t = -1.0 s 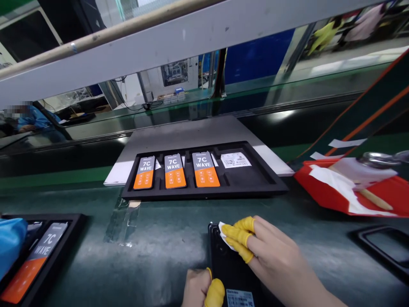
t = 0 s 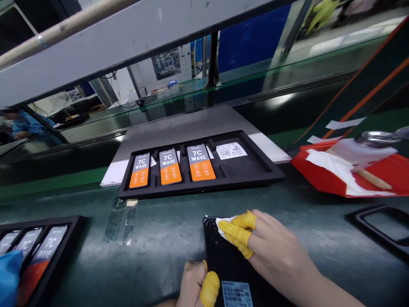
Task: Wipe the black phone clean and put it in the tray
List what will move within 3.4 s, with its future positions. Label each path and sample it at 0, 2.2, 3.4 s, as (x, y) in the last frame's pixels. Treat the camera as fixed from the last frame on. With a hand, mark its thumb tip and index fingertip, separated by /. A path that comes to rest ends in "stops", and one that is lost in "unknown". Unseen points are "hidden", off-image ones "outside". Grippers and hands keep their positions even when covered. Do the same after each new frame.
black smartphone: (229, 264) (217, 248) (265, 296)
small white wiping cloth: (224, 225) (306, 195) (307, 199)
black phone case: (280, 280) (280, 280) (262, 297)
left hand: (215, 272)/(205, 291) (204, 257)/(215, 259) outside/(233, 245)
right hand: (245, 230)/(237, 242) (325, 198)/(313, 196) outside/(267, 267)

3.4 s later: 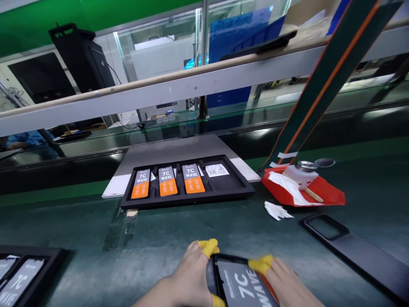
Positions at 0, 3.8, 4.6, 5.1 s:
black smartphone: (246, 288) (219, 177) stops
small white wiping cloth: (277, 211) (277, 211) (210, 164) (208, 162)
left hand: outside/(220, 245) (208, 255)/(212, 243) (207, 253)/(212, 239) unknown
right hand: outside/(247, 264) (238, 171)/(237, 165) (207, 162)/(210, 162) (209, 164)/(210, 164)

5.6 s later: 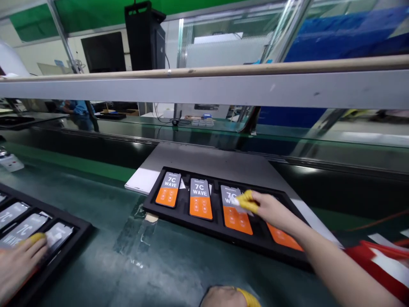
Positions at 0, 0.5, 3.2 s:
small white wiping cloth: (239, 203) (211, 193) outside
left hand: (110, 259)/(132, 268) (43, 241)/(54, 240) outside
right hand: (237, 205)/(237, 209) (211, 195)/(208, 195) outside

